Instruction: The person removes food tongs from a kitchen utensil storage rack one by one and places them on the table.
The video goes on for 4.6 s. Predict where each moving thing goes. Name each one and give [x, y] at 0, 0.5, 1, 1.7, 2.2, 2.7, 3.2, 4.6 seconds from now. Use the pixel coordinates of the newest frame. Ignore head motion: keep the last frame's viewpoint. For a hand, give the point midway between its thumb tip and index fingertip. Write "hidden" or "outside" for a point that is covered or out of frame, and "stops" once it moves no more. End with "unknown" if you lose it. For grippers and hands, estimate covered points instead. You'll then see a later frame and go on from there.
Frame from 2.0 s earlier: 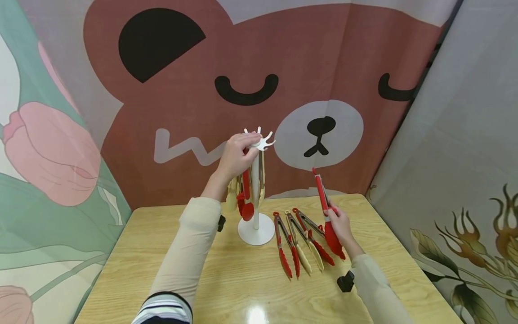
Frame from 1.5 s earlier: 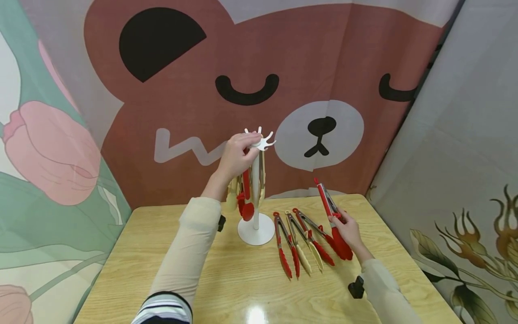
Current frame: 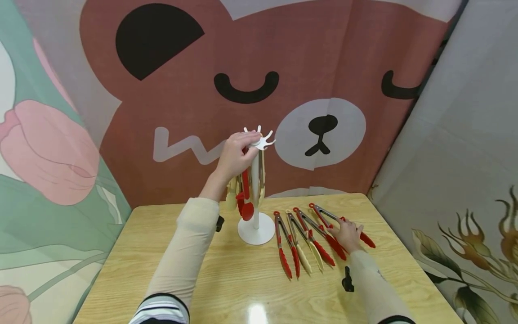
right hand: [335, 225] [333, 226] [331, 226] [332, 226] [332, 226] [337, 223] [331, 220] [305, 226]

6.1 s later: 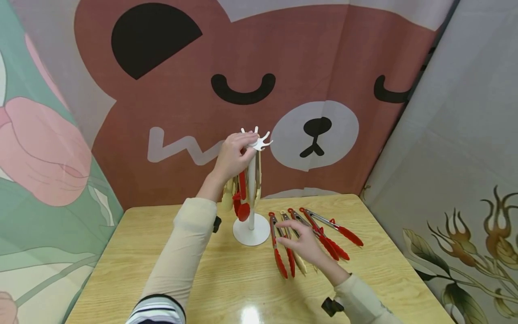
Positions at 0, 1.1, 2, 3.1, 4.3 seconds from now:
left hand: [259, 141] [258, 144] [244, 183] [240, 215] [243, 222]
right hand: [279, 233] [277, 234] [275, 231] [279, 223] [270, 162]

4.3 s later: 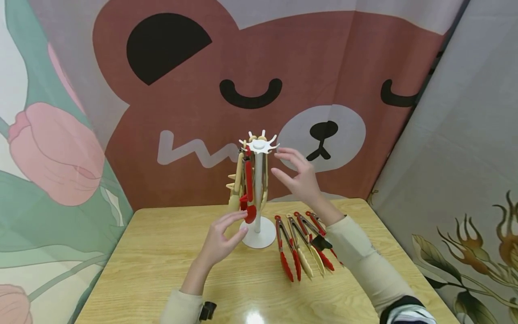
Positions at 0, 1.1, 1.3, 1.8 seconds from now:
right hand: [276, 164] [256, 153] stops

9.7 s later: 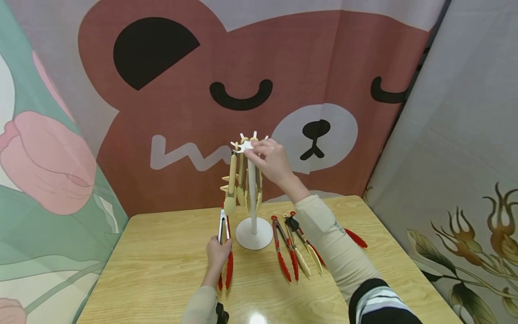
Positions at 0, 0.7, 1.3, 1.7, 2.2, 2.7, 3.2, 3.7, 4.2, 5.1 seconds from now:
left hand: [227, 241] [231, 243] [234, 246] [234, 248] [235, 249] [235, 249] [235, 250] [235, 250] [233, 249] [229, 235]

